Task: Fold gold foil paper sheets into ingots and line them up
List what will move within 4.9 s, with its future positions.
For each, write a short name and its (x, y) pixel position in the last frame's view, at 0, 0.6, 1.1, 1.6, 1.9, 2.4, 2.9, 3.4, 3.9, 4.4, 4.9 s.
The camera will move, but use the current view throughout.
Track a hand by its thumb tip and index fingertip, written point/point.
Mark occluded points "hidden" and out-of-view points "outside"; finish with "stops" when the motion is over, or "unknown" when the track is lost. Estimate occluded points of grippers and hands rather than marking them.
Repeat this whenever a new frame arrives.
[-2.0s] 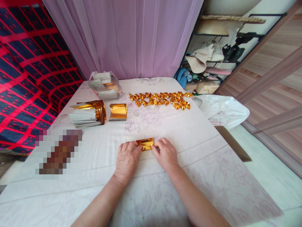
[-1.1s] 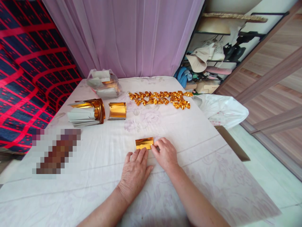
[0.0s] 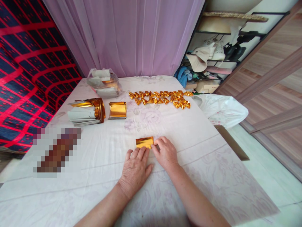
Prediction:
left hand: (151, 163)/(149, 150) (151, 163)/(149, 150) (151, 162)/(149, 150) (151, 163)/(150, 150) (151, 163)/(149, 150) (146, 162)/(144, 151) (141, 164)/(140, 153) (140, 164)/(140, 152) (140, 163)/(139, 152) (143, 163)/(142, 151) (139, 160)/(139, 150)
right hand: (154, 144)/(154, 146) (154, 146)/(154, 146) (158, 144)/(155, 144) (153, 146)/(151, 148) (153, 145)/(150, 148) (153, 145)/(150, 147) (153, 146)/(150, 147) (143, 148)/(149, 146) (156, 146)/(151, 146) stops

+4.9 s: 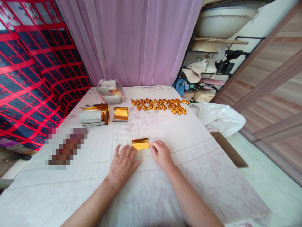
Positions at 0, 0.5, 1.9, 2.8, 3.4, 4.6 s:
left hand: (138, 159)/(138, 150) (141, 160)/(140, 149) (133, 151)/(133, 149) (133, 151)/(136, 148) (135, 149)/(131, 135) (131, 148)/(131, 143)
right hand: (154, 148)/(149, 147) (146, 153)/(143, 146) (151, 149)/(149, 145) (151, 149)/(148, 147) (151, 146)/(149, 145) (150, 146)/(150, 146)

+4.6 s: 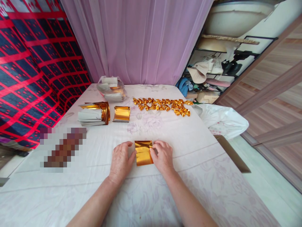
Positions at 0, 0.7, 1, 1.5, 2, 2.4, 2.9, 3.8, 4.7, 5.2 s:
gold foil paper sheet: (144, 153) (145, 151) (143, 150) (145, 151) (145, 148) (144, 146) stops
left hand: (133, 150)/(133, 145) (140, 158)/(143, 152) (140, 158)/(143, 152) (145, 164)/(143, 152) (143, 158)/(143, 152) (140, 155)/(141, 150) (149, 165)/(152, 155) stops
right hand: (153, 148)/(152, 149) (154, 147)/(153, 144) (146, 153)/(142, 150) (148, 164)/(147, 151) (152, 155)/(149, 152) (151, 150)/(151, 152) (151, 148)/(151, 151) (151, 147)/(152, 150) (151, 147)/(152, 149) (153, 147)/(153, 145)

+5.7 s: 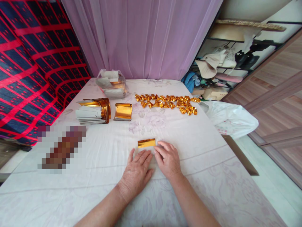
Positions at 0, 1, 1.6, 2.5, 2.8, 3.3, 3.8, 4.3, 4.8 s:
left hand: (152, 168)/(154, 155) (152, 168)/(154, 155) (152, 167)/(155, 155) (144, 165)/(146, 157) (142, 166)/(144, 158) (140, 166)/(142, 158) (141, 166)/(142, 159) (141, 166)/(142, 159) (142, 165)/(145, 157)
right hand: (157, 150)/(153, 148) (158, 151)/(154, 148) (155, 150)/(155, 148) (155, 150)/(155, 149) (155, 150)/(155, 149) (154, 151)/(154, 148) (149, 152)/(152, 150) (160, 151)/(160, 149) (152, 154)/(151, 153)

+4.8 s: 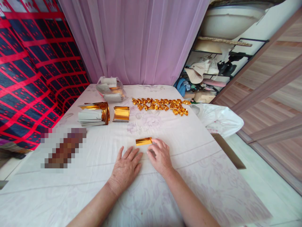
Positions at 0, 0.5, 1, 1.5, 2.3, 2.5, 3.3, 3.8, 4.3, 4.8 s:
gold foil paper sheet: (144, 144) (144, 145) (144, 144) (144, 144) (144, 146) (145, 147) (145, 145) (146, 143) (145, 147) (143, 158)
left hand: (140, 162)/(143, 155) (140, 162)/(141, 156) (139, 162)/(140, 156) (139, 163)/(141, 155) (138, 163)/(136, 145) (138, 164)/(140, 149) (135, 153)/(139, 149) (136, 147)/(138, 147) (136, 144)/(139, 143) (142, 147)/(146, 142)
right hand: (149, 151)/(148, 151) (147, 151)/(149, 150) (153, 149)/(152, 145) (153, 148)/(152, 143) (156, 153)/(152, 151) (157, 155)/(151, 153) (155, 148)/(152, 147) (154, 147)/(153, 144) (154, 149)/(153, 146) (152, 147)/(149, 140)

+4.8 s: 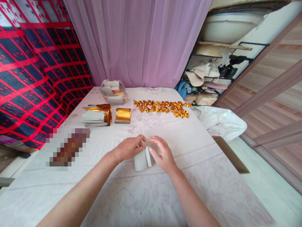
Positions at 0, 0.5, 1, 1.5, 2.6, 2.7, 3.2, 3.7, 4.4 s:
gold foil paper sheet: (143, 158) (145, 156) (149, 150) (147, 152) stops
left hand: (143, 147)/(146, 143) (145, 151)/(146, 144) (147, 148)/(142, 130) (141, 148)/(139, 131) (142, 155)/(144, 151) (142, 155)/(144, 151) (145, 167)/(143, 158) (142, 160)/(143, 159) (140, 156)/(142, 150)
right hand: (152, 148)/(149, 142) (151, 150)/(151, 152) (155, 145)/(154, 148) (156, 152)/(154, 154) (158, 161)/(148, 156) (157, 160)/(149, 157) (156, 159)/(151, 157) (154, 156)/(151, 155) (154, 150)/(154, 155)

